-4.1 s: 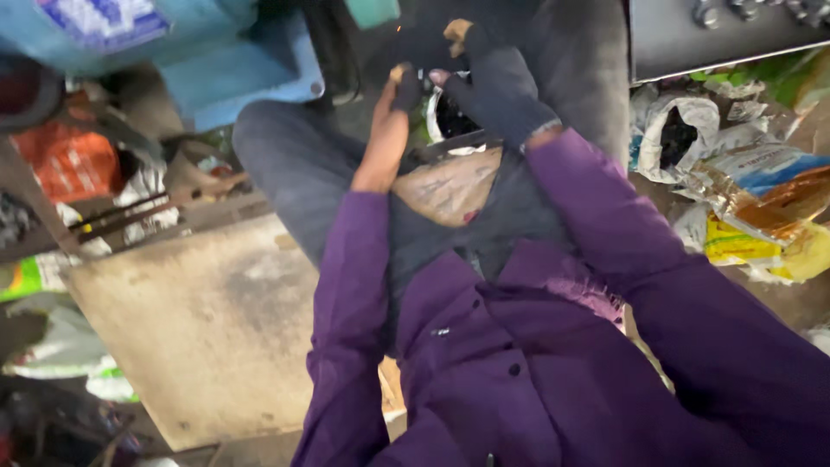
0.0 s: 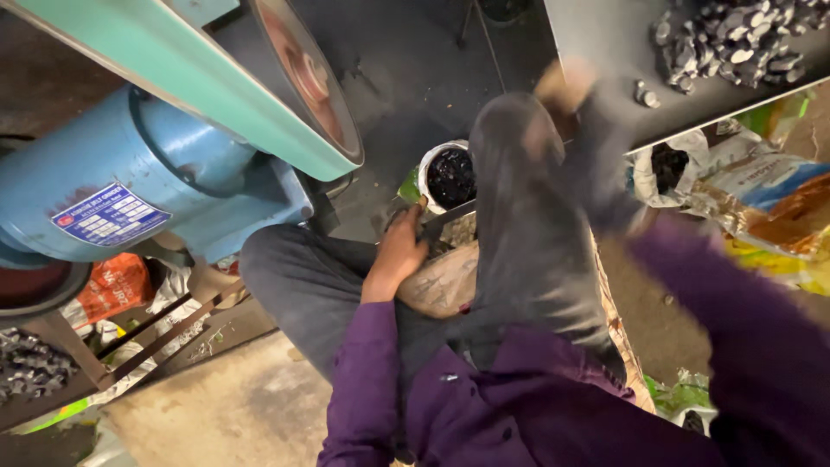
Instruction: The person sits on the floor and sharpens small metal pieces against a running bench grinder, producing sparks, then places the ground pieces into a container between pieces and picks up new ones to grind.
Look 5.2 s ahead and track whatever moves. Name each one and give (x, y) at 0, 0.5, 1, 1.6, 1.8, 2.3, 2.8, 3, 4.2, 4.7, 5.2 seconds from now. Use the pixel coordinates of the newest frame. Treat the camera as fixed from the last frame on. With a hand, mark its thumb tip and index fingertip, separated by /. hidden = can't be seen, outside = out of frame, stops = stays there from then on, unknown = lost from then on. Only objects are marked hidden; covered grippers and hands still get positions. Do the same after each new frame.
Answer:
small metal piece: hidden hidden hidden (367, 179) (375, 191) (371, 156) (388, 194) (385, 146) (375, 157) (398, 169) hidden
left hand: (422, 241)/(418, 204) (400, 240)/(400, 195) (406, 231)/(421, 191) (358, 175)/(345, 156) (360, 179)/(357, 164) (388, 173)/(394, 152) (376, 169)/(368, 147) (379, 165)/(373, 136) (383, 174)/(373, 149) (393, 203)/(384, 161) (410, 197)/(403, 162)

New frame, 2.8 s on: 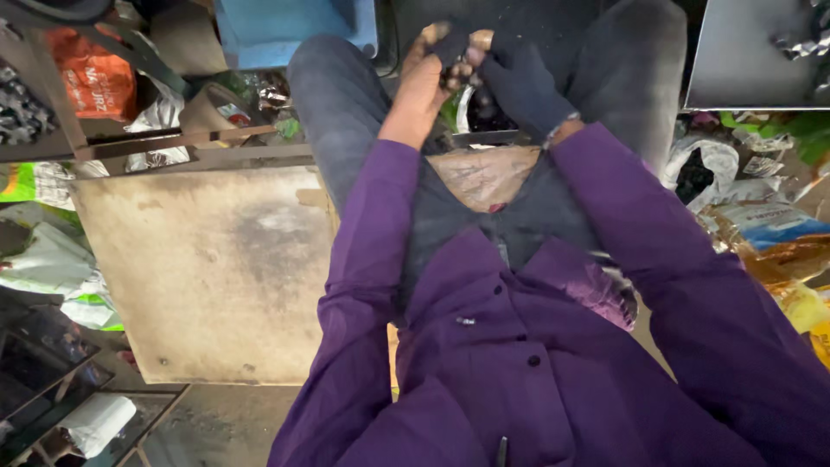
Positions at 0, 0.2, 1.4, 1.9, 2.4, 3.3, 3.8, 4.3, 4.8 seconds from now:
small metal piece: (462, 65) (485, 6) (467, 17) (477, 49) hidden hidden hidden hidden hidden
small metal piece: hidden hidden hidden hidden hidden (466, 9) (462, 45) (480, 25) hidden
left hand: (459, 34)/(457, 9) (470, 24)/outside (467, 40)/(468, 7) (456, 84)/(467, 32) (473, 87)/(482, 45) (452, 17)/outside (451, 33)/(454, 8) (466, 41)/(469, 4) (475, 24)/outside
right hand: (477, 48)/(469, 47) (491, 2)/(485, 9) (481, 43)/(478, 38) (540, 22)/(549, 9) unknown

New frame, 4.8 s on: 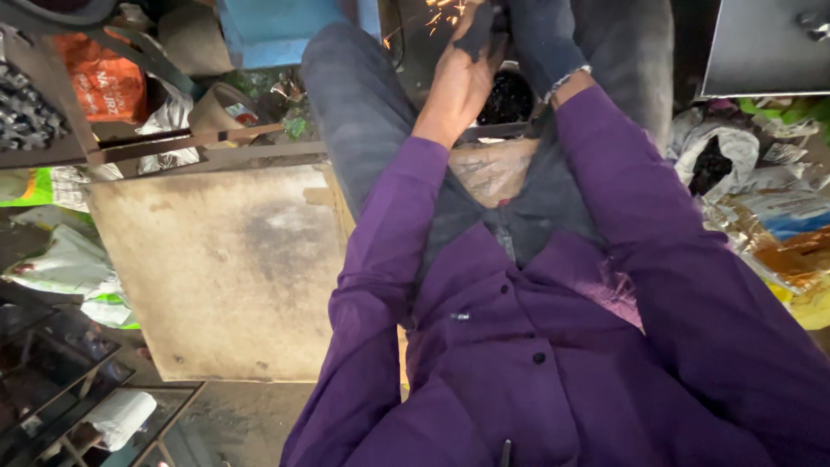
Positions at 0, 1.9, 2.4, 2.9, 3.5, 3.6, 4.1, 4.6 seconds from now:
small metal piece: hidden hidden (479, 10) outside (461, 61) (473, 11) (478, 23) outside
left hand: (481, 15)/outside (495, 102)/(512, 67) (466, 37)/(470, 2) (451, 28)/(466, 19) (451, 34)/(454, 14) (456, 19)/outside (467, 31)/(468, 1) (479, 27)/outside

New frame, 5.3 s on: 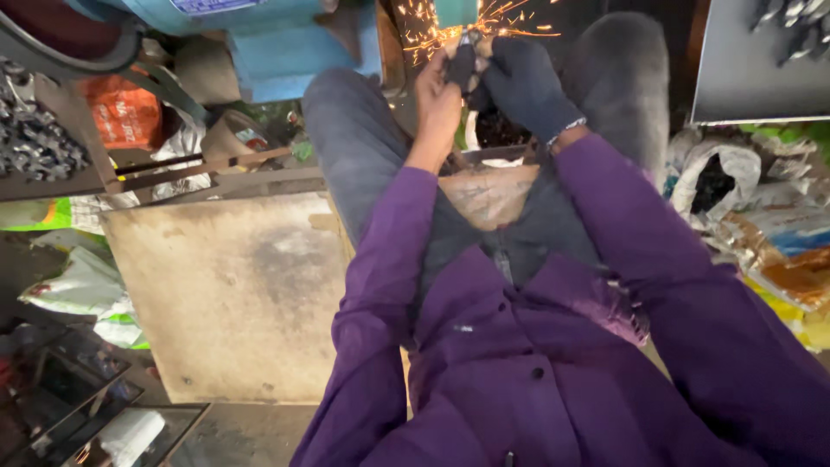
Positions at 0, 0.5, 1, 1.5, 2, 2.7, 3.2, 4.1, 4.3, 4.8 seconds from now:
small metal piece: hidden hidden (518, 26) (455, 85) (456, 39) (490, 20) (469, 65) (477, 44) (468, 31) (489, 81)
left hand: (459, 68)/(455, 24) (471, 138)/(478, 94) (464, 93)/(473, 42) (443, 64)/(446, 59) (444, 51)/(459, 34) (478, 54)/(490, 27) (457, 52)/(467, 48) (469, 90)/(467, 42) (460, 64)/(471, 33) (463, 109)/(468, 62)

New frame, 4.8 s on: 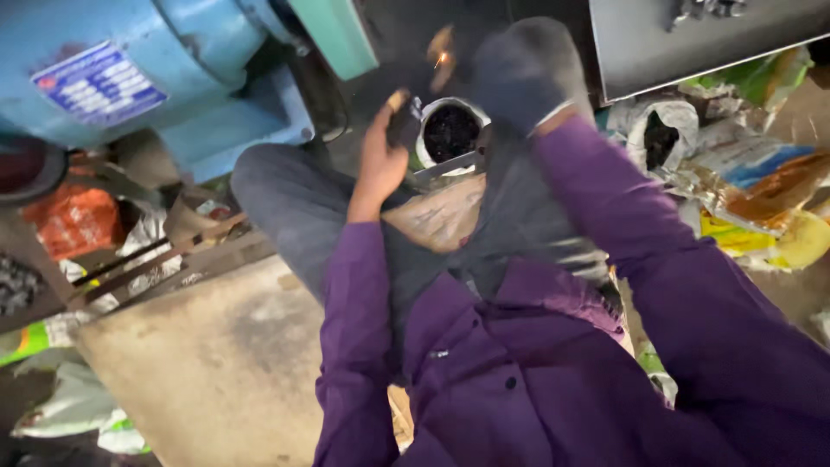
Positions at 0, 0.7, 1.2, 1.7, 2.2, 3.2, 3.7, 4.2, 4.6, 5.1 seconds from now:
small metal piece: hidden (384, 94) (382, 71) (394, 126) (392, 78) (393, 70) hidden hidden hidden hidden
small metal piece: hidden hidden hidden hidden hidden hidden hidden (482, 3) (388, 111) (382, 72)
left hand: (400, 137)/(392, 94) (384, 112)/(377, 88) (376, 88)/(383, 65) (379, 97)/(374, 78) (384, 90)/(384, 65) (385, 93)/(387, 63) (470, 172)/(477, 142) (424, 116)/(426, 84) (373, 103)/(381, 91) (376, 77)/(388, 61)
right hand: (455, 71)/(456, 52) (401, 109)/(394, 117) (385, 75)/(379, 84) (398, 114)/(390, 108) (405, 89)/(407, 96) (398, 86)/(408, 90) unknown

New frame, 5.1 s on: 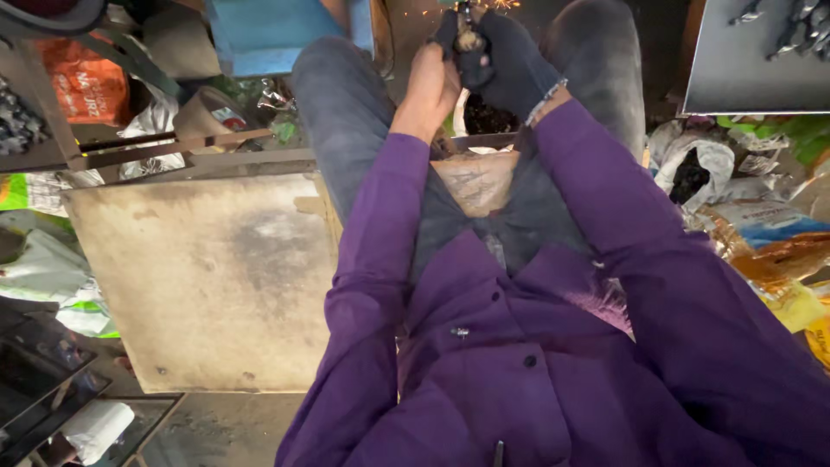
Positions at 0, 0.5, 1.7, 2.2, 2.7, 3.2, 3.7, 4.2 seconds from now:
small metal piece: (464, 13) (463, 35) (472, 19) (472, 17) hidden hidden hidden hidden
small metal piece: hidden hidden hidden hidden hidden (449, 45) (465, 14) (473, 13)
left hand: (455, 17)/(473, 4) (448, 34)/(450, 13) (470, 50)/(474, 16) (460, 66)/(472, 28) (485, 76)/(502, 29) (440, 38)/(460, 31) (461, 23)/(475, 8) (454, 27)/(468, 6)
right hand: (473, 7)/(463, 25) (478, 30)/(470, 38) (482, 50)/(479, 43) (482, 57)/(484, 42) outside (470, 51)/(462, 62) (477, 16)/(470, 25) (487, 26)/(482, 21)

